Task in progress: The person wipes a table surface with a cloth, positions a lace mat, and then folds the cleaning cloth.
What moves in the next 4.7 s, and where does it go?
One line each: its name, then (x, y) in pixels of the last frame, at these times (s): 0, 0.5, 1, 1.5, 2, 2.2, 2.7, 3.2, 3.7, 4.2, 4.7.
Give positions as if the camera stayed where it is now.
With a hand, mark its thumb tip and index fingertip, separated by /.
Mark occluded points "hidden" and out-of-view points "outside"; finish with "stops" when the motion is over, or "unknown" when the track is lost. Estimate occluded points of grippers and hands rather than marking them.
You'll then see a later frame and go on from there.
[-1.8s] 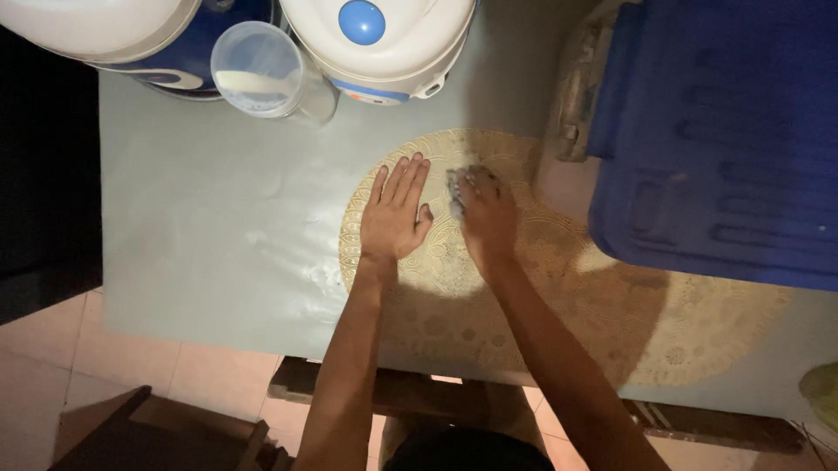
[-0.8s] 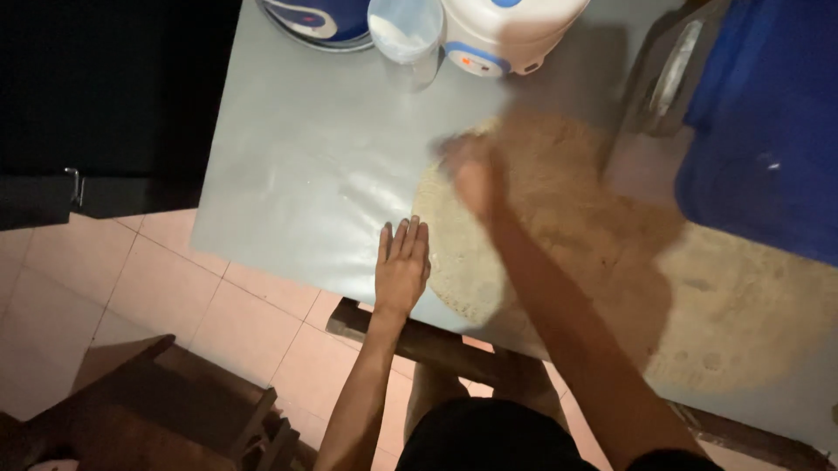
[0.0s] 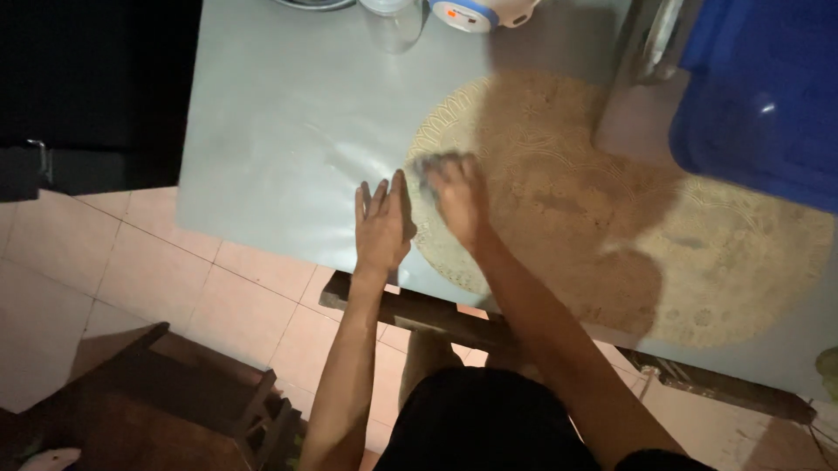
grey checked cleaning cloth: (432, 171) (451, 278) (458, 280) (476, 200) (539, 198) (527, 241) (634, 245) (697, 276) (671, 328) (771, 208) (735, 276)
left hand: (409, 225)/(395, 173) (412, 224)/(401, 176) (419, 218)/(414, 188) (460, 251)/(446, 205) (479, 265)/(478, 220) (491, 268)/(483, 220) (576, 287)/(585, 253) (600, 299)/(631, 272) (615, 304)/(631, 281) (638, 320)/(663, 281) (640, 328)/(661, 300)
right hand: (437, 183)/(425, 168) (457, 297)/(443, 278) (461, 295)/(448, 281) (480, 210)/(465, 188) (534, 226)/(522, 194) (532, 268)/(513, 237) (633, 267)/(637, 241) (694, 294)/(702, 268) (675, 331)/(672, 323) (760, 231)/(761, 202) (730, 303)/(734, 279)

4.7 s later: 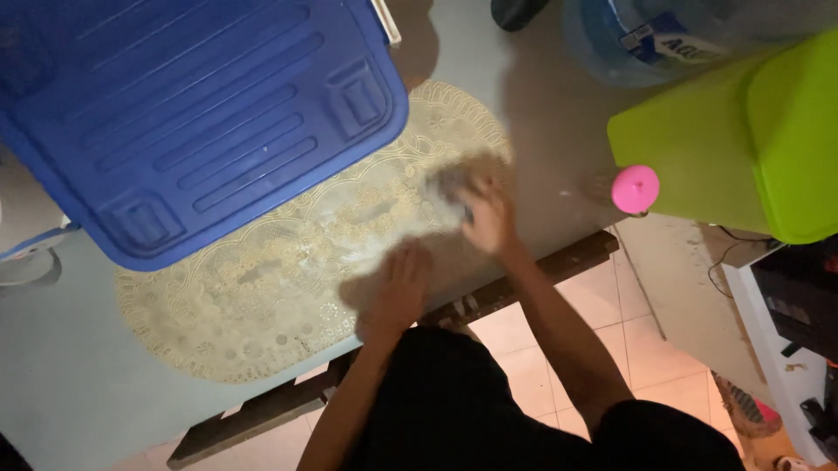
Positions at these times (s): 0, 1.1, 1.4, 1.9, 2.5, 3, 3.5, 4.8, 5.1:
grey checked cleaning cloth: (454, 190) (447, 254) (451, 322) (403, 361) outside outside outside outside outside
left hand: (419, 284)/(419, 250) (427, 324)/(417, 297) (440, 327)/(424, 303) (356, 417)/(368, 411) outside outside outside outside outside
right hand: (469, 213)/(453, 194) (466, 273)/(437, 253) (466, 299)/(448, 301) (446, 297)/(442, 298) outside outside outside outside outside

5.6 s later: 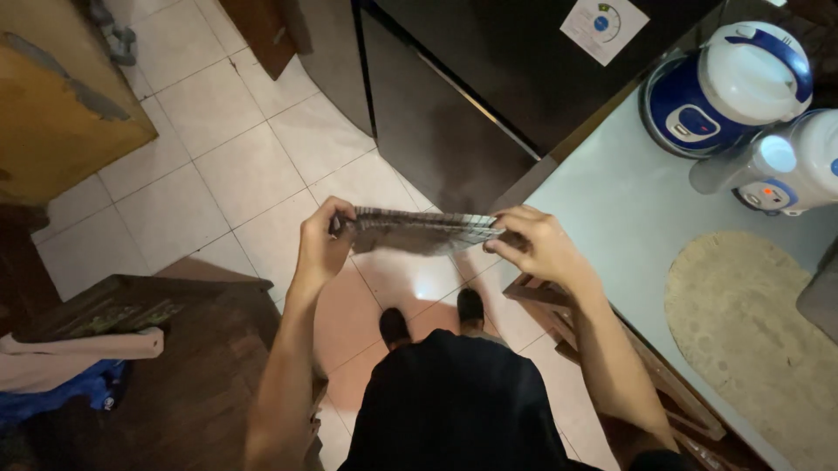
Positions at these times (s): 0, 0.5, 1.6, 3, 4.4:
grey checked cleaning cloth: (422, 230) (493, 240) outside (655, 244) (619, 231)
left hand: (346, 229)/(352, 218) (414, 225)/(427, 211) (808, 88)/(819, 86) (638, 202)/(636, 203) (559, 247)/(565, 230)
right hand: (489, 246)/(496, 232) (573, 275)/(580, 242) outside (697, 282)/(701, 287) (578, 230)/(615, 221)

